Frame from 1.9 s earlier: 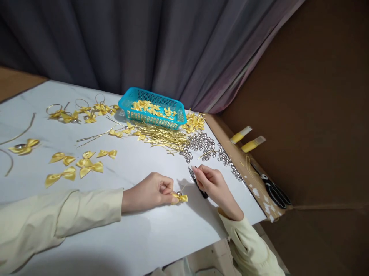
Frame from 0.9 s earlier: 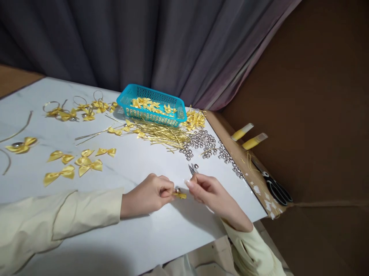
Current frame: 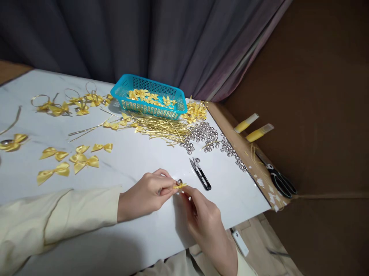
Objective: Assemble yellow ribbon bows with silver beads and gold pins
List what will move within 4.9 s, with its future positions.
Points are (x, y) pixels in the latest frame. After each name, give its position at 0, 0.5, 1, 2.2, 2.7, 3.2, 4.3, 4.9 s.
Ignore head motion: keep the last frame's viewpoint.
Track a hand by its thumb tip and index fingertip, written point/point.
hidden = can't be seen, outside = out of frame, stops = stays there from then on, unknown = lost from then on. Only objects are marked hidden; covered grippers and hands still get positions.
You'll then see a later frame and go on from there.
yellow bow with silver bead and gold loop: (180, 186) (180, 185) (180, 184) (178, 185) (177, 188) (180, 193) (183, 201) (177, 210)
left hand: (175, 187)/(158, 194) (176, 186)/(159, 191) (176, 188)/(161, 190) (173, 185)/(158, 191) (176, 187)/(181, 184) (169, 191)/(181, 192) (186, 198)/(181, 197) (187, 201)/(180, 208)
right hand: (187, 196)/(179, 194) (188, 195)/(180, 196) (188, 194)/(180, 194) (188, 195)/(178, 189) (184, 191)/(182, 188) (185, 182)/(189, 179) (195, 198)/(195, 188) (193, 202)/(188, 217)

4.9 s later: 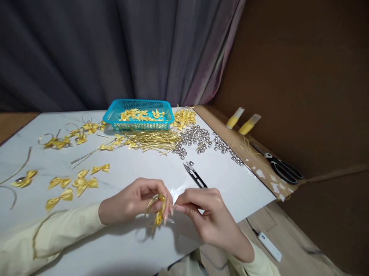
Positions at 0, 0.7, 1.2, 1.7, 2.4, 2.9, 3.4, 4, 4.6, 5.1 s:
black thread snips: (196, 177) (196, 177) (196, 177) (197, 177) (199, 177) (166, 203) (149, 200) (146, 200) (151, 202) (181, 174)
yellow bow with silver bead and gold loop: (159, 211) (161, 213) (159, 210) (140, 214) (148, 203) (148, 198) (147, 197) (148, 196) (148, 193) (150, 192)
left hand: (165, 201)/(165, 210) (170, 202)/(163, 214) (161, 207)/(163, 203) (140, 202)/(148, 208) (141, 192)/(149, 190) (141, 186)/(149, 185) (141, 186)/(149, 184) (141, 186)/(150, 184) (136, 178)/(145, 178) unknown
right hand: (178, 203)/(175, 218) (187, 209)/(178, 218) (188, 186)/(173, 191) (167, 172)/(150, 179) (204, 176)/(202, 180) (158, 204)/(161, 208) (147, 201)/(153, 212) (147, 199)/(153, 212) (150, 201)/(157, 210) (181, 176)/(186, 179)

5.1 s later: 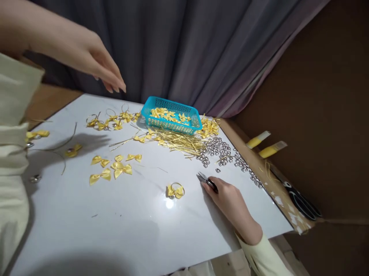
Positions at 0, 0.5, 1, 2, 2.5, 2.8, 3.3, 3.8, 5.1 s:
yellow bow with silver bead and gold loop: (175, 192) (175, 192) (166, 175) (166, 161) (164, 165) (166, 168) (163, 161) (162, 162) (171, 166)
right hand: (206, 183)/(209, 188) (181, 180)/(180, 183) (175, 166)/(175, 171) (179, 164)/(182, 165) (177, 160)/(182, 161) (181, 163)/(179, 160) (178, 163)/(177, 164) (181, 160)/(181, 153) (175, 169)/(175, 172)

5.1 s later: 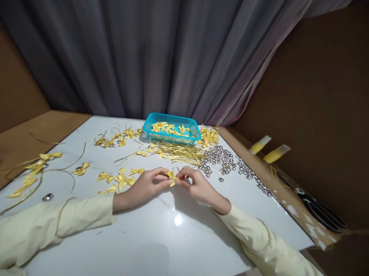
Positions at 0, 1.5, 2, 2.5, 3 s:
left hand: (173, 182)/(171, 177) (163, 209)/(153, 219) (160, 214)/(151, 221) (161, 211)/(152, 219) (162, 210)/(154, 217)

